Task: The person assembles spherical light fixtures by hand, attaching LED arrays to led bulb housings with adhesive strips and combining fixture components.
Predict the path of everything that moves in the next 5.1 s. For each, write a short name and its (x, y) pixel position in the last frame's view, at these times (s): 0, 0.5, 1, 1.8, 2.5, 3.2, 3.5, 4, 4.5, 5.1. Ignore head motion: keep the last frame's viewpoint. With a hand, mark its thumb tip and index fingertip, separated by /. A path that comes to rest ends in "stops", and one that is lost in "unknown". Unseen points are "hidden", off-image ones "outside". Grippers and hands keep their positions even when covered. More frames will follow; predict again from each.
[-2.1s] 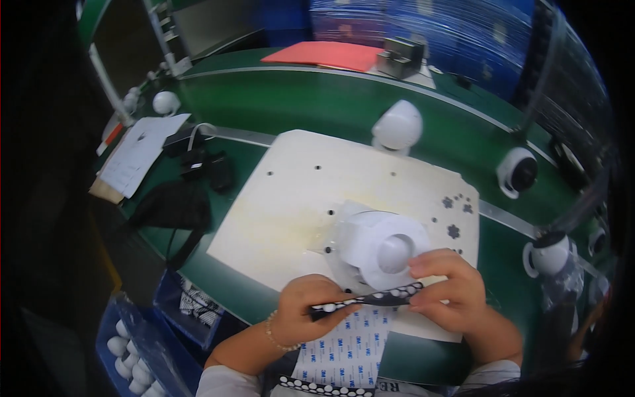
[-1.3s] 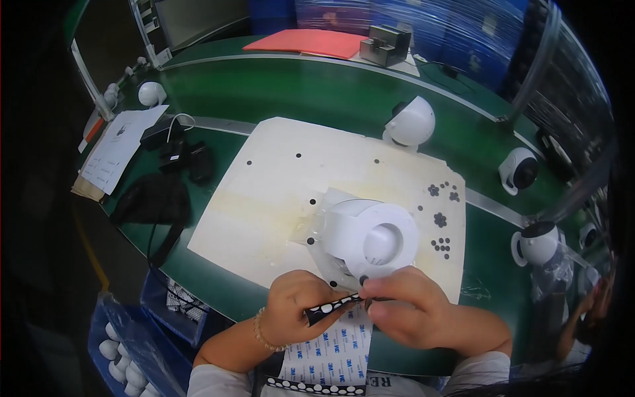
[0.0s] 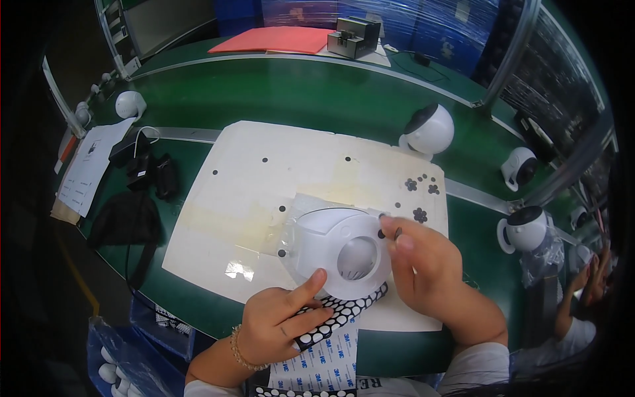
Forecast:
sheet of black adhesive pads: (319, 344) (315, 350) (315, 351) (308, 354) (310, 353) (314, 354) (318, 350) stops
white spherical fixture with ring base: (342, 250) (329, 252) (327, 253) (320, 254) (331, 255) (340, 256) (341, 257) (340, 256) (341, 258) (334, 269)
left hand: (314, 323)/(324, 313) (312, 322)/(328, 312) (316, 323)/(329, 312) (319, 313)/(322, 305) (324, 314)/(321, 306) (324, 316)/(313, 313) (323, 312)/(308, 313) (319, 311)/(302, 313) (316, 308)/(303, 310) (320, 305)/(311, 305)
right hand: (395, 251)/(398, 226) (357, 236)/(374, 172) (365, 250)/(359, 232) (350, 285)/(349, 281) (357, 320)/(362, 295) (359, 309)/(360, 306) (380, 292)/(380, 290) (375, 285)/(375, 278) (380, 302)/(379, 285) (366, 239)/(357, 204)

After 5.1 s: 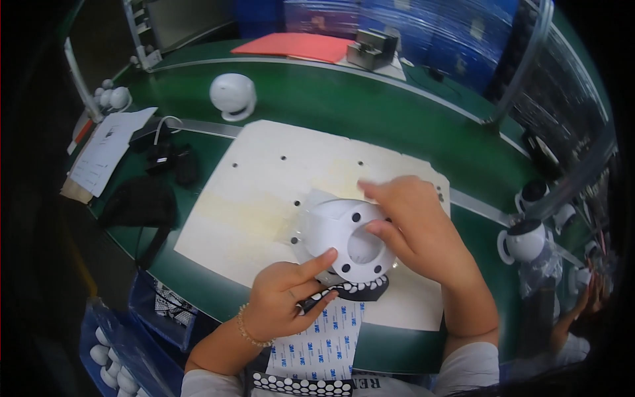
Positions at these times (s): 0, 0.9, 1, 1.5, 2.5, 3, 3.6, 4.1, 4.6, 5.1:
sheet of black adhesive pads: (319, 334) (323, 328) (324, 329) (318, 323) (325, 328) (324, 324) (318, 325) (321, 322) (318, 339) (323, 331)
white spherical fixture with ring base: (349, 238) (460, 145) (465, 151) (510, 171) stops
white spherical fixture with ring base: (232, 95) (232, 95) (232, 95) (232, 95) (232, 95) (232, 95) (232, 95) (395, 102) (362, 212) (353, 235)
left hand: (327, 293)/(318, 291) (322, 302)/(323, 291) (329, 296)/(328, 284) (317, 276)/(315, 258) (314, 295)/(318, 275) (307, 291)/(320, 273) (313, 297)/(327, 280) (315, 307)/(331, 285) (314, 314)/(325, 300) (310, 296)/(313, 285)
right hand: (374, 229)/(368, 198) (448, 177)/(448, 174) (451, 177)/(449, 173) (346, 285)/(355, 246) (359, 290)/(355, 277) (362, 279)/(362, 265) (361, 171)/(357, 155) (383, 135)/(389, 121) (413, 188)/(406, 188) (383, 299)/(385, 276)

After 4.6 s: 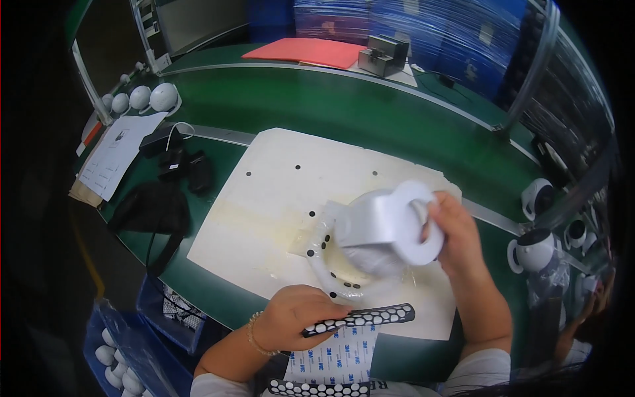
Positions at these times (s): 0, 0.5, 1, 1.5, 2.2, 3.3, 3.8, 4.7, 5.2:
sheet of black adhesive pads: (335, 349) (341, 342) (344, 343) (344, 342) (344, 340) (340, 343) stops
white spherical fixture with ring base: (385, 228) (373, 248) (373, 248) (373, 248) (373, 250) (365, 252) (365, 253) (365, 253) (369, 250)
left hand: (331, 325)/(343, 312) (328, 308)/(332, 298) (331, 307)/(327, 299) (332, 306)/(330, 297) (331, 317)/(340, 303) (328, 321)/(340, 309) (330, 321)/(342, 308) (328, 321)/(343, 308) (336, 318)/(341, 305)
right hand: (431, 202)/(423, 201) (400, 311)/(403, 289) (398, 311)/(395, 303) (385, 326)/(375, 322) (413, 228)/(445, 159) (382, 238)/(392, 191) (383, 237)/(396, 198) (383, 241)/(392, 204) (394, 285)/(394, 274)

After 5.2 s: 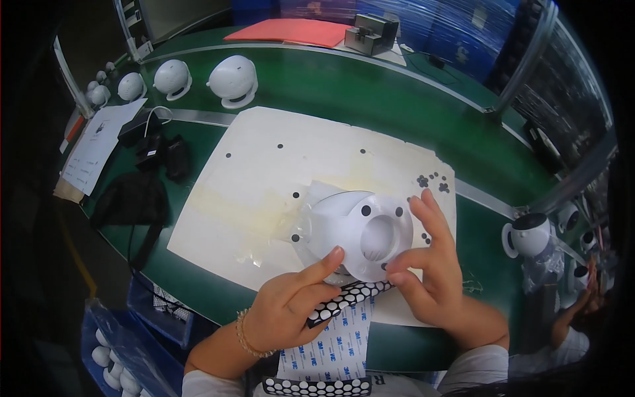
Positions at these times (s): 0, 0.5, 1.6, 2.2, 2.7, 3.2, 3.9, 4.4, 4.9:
white spherical fixture with ring base: (360, 234) (350, 236) (369, 239) (376, 236) (386, 237) (374, 253) (497, 151) (524, 161) (524, 161)
white spherical fixture with ring base: (233, 79) (233, 79) (233, 79) (233, 79) (233, 79) (233, 79) (233, 79) (233, 79) (445, 108)
left hand: (326, 309)/(331, 296) (324, 302)/(329, 294) (334, 301)/(324, 293) (321, 301)/(320, 292) (331, 296)/(324, 289) (327, 300)/(320, 290) (323, 306)/(324, 287) (316, 311)/(317, 291) (314, 311)/(317, 291)
right hand: (389, 272)/(389, 261) (369, 270)/(367, 268) (398, 271)/(397, 267) (396, 270)/(396, 264) (392, 270)/(393, 264) (374, 230)/(372, 193) (477, 179)/(479, 176) (373, 158)/(375, 150) (407, 123)/(415, 114)

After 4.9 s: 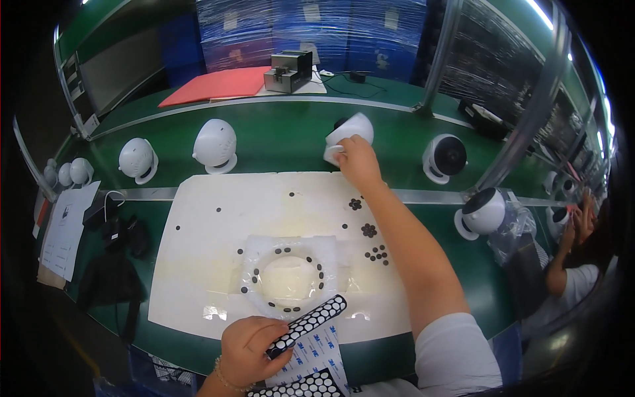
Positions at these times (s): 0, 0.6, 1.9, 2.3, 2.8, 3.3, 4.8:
sheet of black adhesive pads: (307, 355) (285, 370) (230, 387) (225, 373) (212, 358) (200, 357) (181, 361)
white spherical fixture with ring base: (349, 139) (238, 294) (240, 275) (222, 278) (207, 276) (192, 275) (178, 272)
left hand: (289, 346)/(284, 329) (272, 344)/(269, 335) (238, 349)/(232, 334) (222, 344)/(216, 336) (202, 337)/(197, 327) (190, 335)/(184, 325) (178, 334)/(172, 319)
right hand: (333, 154)/(338, 143) (292, 279)/(291, 249) (238, 373)/(211, 380) (240, 276)/(220, 243) (225, 249)/(215, 206) (211, 254)/(193, 221) (190, 296)/(159, 265)

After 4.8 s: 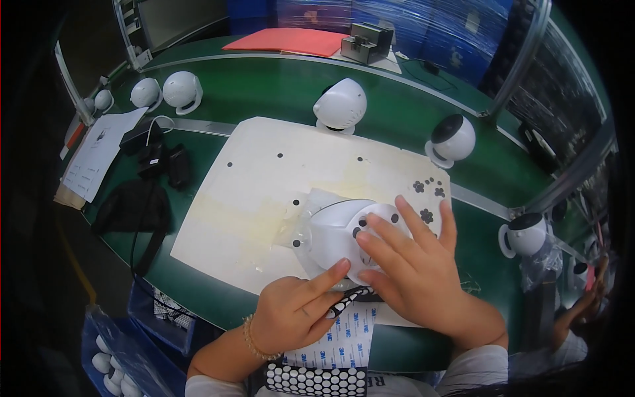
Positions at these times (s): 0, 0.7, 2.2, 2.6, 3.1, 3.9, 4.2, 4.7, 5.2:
sheet of black adhesive pads: (334, 342) (311, 345) (300, 340) (298, 339) (299, 332) (287, 329) (281, 327) (265, 327) (252, 330)
white spherical fixture with ring base: (353, 241) (331, 235) (326, 230) (325, 231) (323, 230) (308, 228) (296, 231) (389, 108) (412, 113)
left hand: (324, 311)/(333, 295) (315, 306)/(313, 296) (309, 301)/(309, 291) (308, 301)/(303, 293) (302, 297)/(299, 286) (291, 293)/(287, 285) (282, 296)/(278, 287) (264, 311)/(257, 299) (250, 309)/(254, 295)
right hand: (375, 271)/(366, 237) (350, 272)/(349, 268) (330, 300)/(331, 291) (333, 306)/(334, 305) unknown

